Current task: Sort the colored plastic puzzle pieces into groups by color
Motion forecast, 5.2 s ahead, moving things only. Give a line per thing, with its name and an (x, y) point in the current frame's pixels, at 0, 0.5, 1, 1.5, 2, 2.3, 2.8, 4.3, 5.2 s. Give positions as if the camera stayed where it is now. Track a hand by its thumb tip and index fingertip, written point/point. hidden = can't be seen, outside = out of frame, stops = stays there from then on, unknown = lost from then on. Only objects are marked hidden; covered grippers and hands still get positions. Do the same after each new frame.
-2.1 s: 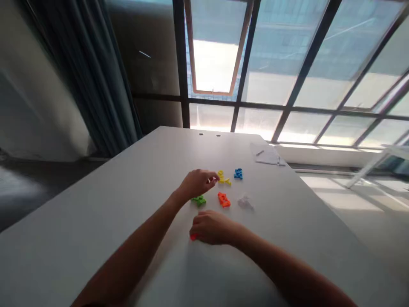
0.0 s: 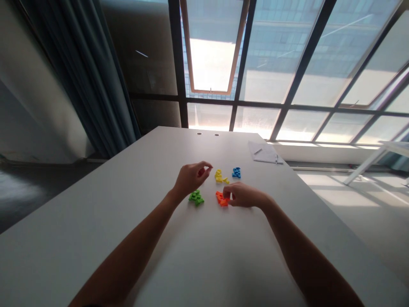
red T-shaped puzzle piece: hidden hidden (196, 179) (208, 168) (221, 173) (218, 171) (197, 176) hidden hidden
blue puzzle pieces: (236, 172) (236, 172) (236, 172) (236, 172) (236, 172) (236, 172) (236, 172) (223, 173) (226, 186)
red puzzle pieces: hidden (200, 176) (200, 176) (200, 176) (200, 176) (200, 176) (200, 176) (203, 176) (201, 186)
left hand: (210, 170)/(211, 169) (205, 169)/(207, 168) (198, 181)/(196, 182) (203, 169)/(203, 167) (216, 174)/(215, 172) (212, 172)/(212, 170) (197, 179)/(194, 180) (212, 165)/(217, 171) (198, 183)/(202, 177)
right hand: (230, 201)/(226, 200) (229, 199)/(226, 200) (227, 201)/(223, 199) (224, 188)/(221, 187) (228, 173)/(225, 173) (236, 168)/(234, 167) (247, 179)/(246, 174) (227, 169)/(221, 175) (241, 191)/(238, 180)

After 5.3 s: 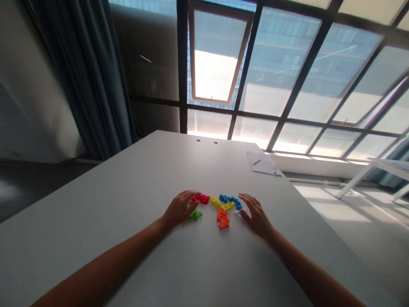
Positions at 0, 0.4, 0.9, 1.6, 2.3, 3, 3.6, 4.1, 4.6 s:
yellow puzzle pieces: (221, 204) (221, 204) (221, 204) (221, 204) (221, 204) (221, 203) (225, 188) stops
blue puzzle pieces: (231, 200) (231, 200) (231, 200) (229, 198) (231, 187) (241, 185) stops
red puzzle pieces: (201, 199) (201, 199) (201, 199) (204, 196) (206, 183) stops
left hand: (197, 202)/(202, 195) (210, 223)/(215, 215) (206, 214)/(208, 207) (205, 200)/(210, 195) (209, 185)/(211, 182) (215, 206)/(217, 199) (219, 216)/(224, 205) outside/(219, 246) outside/(220, 248)
right hand: (240, 210)/(237, 197) (233, 214)/(231, 202) (235, 213)/(232, 204) (236, 202)/(222, 196) (232, 190)/(227, 186) (227, 208)/(221, 204) (232, 210)/(224, 201) (223, 306)/(217, 244) (223, 301)/(216, 247)

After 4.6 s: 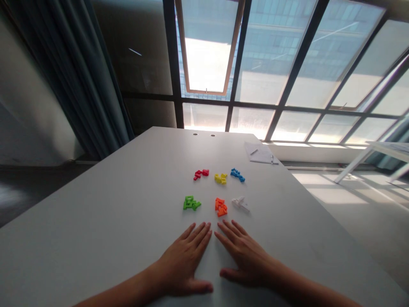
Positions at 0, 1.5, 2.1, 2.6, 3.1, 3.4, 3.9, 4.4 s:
green puzzle pieces: (191, 203) (203, 194) (198, 193) (194, 191) (184, 188) (161, 187) (142, 192) (142, 192)
orange puzzle pieces: (220, 206) (213, 195) (210, 200) (201, 192) hidden hidden hidden hidden
yellow puzzle pieces: (220, 178) (215, 185) (213, 193) (210, 182) (202, 176) (185, 171) (164, 182) (163, 184)
blue puzzle pieces: (237, 175) (223, 181) (218, 185) (222, 185) (207, 179) (186, 175) hidden hidden
white puzzle pieces: (240, 204) hidden (221, 201) hidden hidden hidden hidden hidden
red puzzle pieces: (201, 174) (208, 180) (206, 180) (203, 181) (191, 177) (172, 173) (164, 175) (165, 173)
left hand: (211, 294)/(217, 233) (213, 177)/(212, 170) (217, 187)/(214, 177) (236, 205)/(234, 188) (217, 192)/(215, 182) (193, 185)/(192, 177) (195, 173)/(194, 166) (195, 180)/(185, 171)
right hand: (222, 278)/(214, 233) (219, 181)/(218, 172) (236, 169)/(231, 167) (235, 169)/(230, 168) (229, 172)/(225, 173) (226, 174)/(223, 175) stops

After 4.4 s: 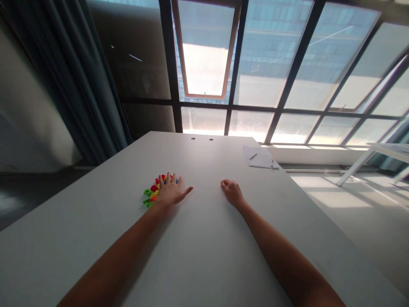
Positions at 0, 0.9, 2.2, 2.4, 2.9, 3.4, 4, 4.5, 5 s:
yellow puzzle pieces: (155, 194) (142, 187) stops
red puzzle pieces: (158, 182) (147, 181) stops
left hand: (191, 188)/(181, 179) (187, 187)/(184, 180) (201, 203)/(206, 199) (200, 202)/(204, 198) (196, 202)/(201, 201) (197, 206)/(199, 195) unknown
right hand: (222, 183)/(219, 184) (221, 185)/(218, 186) (220, 187)/(217, 187) (220, 187)/(217, 188) (227, 188)/(223, 187) (219, 203)/(219, 190) (210, 216)/(216, 195) unknown

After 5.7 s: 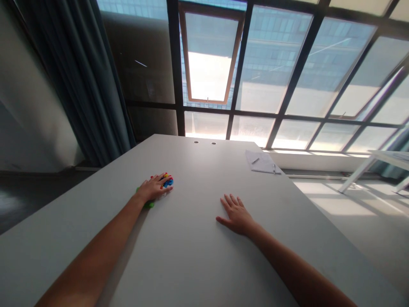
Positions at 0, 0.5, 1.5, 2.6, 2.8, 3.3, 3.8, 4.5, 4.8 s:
red square puzzle piece with hole: hidden hidden (227, 214) (236, 198) (241, 191) (240, 187) stops
green puzzle pieces: (148, 203) (154, 217) (189, 223) (188, 245) stops
yellow puzzle pieces: (166, 178) (176, 187) (225, 221) (212, 222) stops
blue puzzle pieces: (168, 182) (179, 195) (224, 234) stops
left hand: (172, 187)/(170, 177) (185, 205)/(185, 191) (226, 243)/(231, 230) (190, 203)/(185, 208) stops

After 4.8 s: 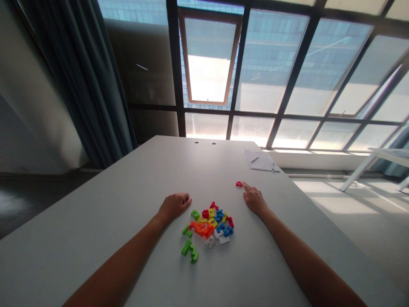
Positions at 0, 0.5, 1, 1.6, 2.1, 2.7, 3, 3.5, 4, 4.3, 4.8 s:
red square puzzle piece with hole: (239, 184) (239, 184) (239, 184) (219, 174) (223, 175) (218, 171) (202, 174) (199, 184) (201, 181) hidden hidden
red cross-shaped puzzle piece: (213, 206) (213, 206) (213, 206) (213, 206) (213, 206) (213, 206) (213, 206) (216, 206) (216, 199) (221, 172) (223, 167)
left hand: (190, 200)/(186, 204) (190, 200)/(186, 204) (191, 200)/(187, 204) (206, 181)/(207, 173) (221, 179)/(221, 171) (217, 174)/(216, 168) (202, 177)/(201, 174) (200, 186)/(199, 183) (202, 187)/(204, 184) (218, 182)/(219, 169) (218, 170)/(215, 161)
right hand: (245, 193)/(240, 183) (232, 200)/(229, 201) (239, 189)/(237, 179) (220, 177)/(218, 168) (223, 178)/(223, 171) (224, 176)/(221, 169) (224, 185)/(217, 176) (218, 207)/(209, 210) (220, 200)/(212, 197) (223, 174)/(223, 167) (223, 173)/(222, 161)

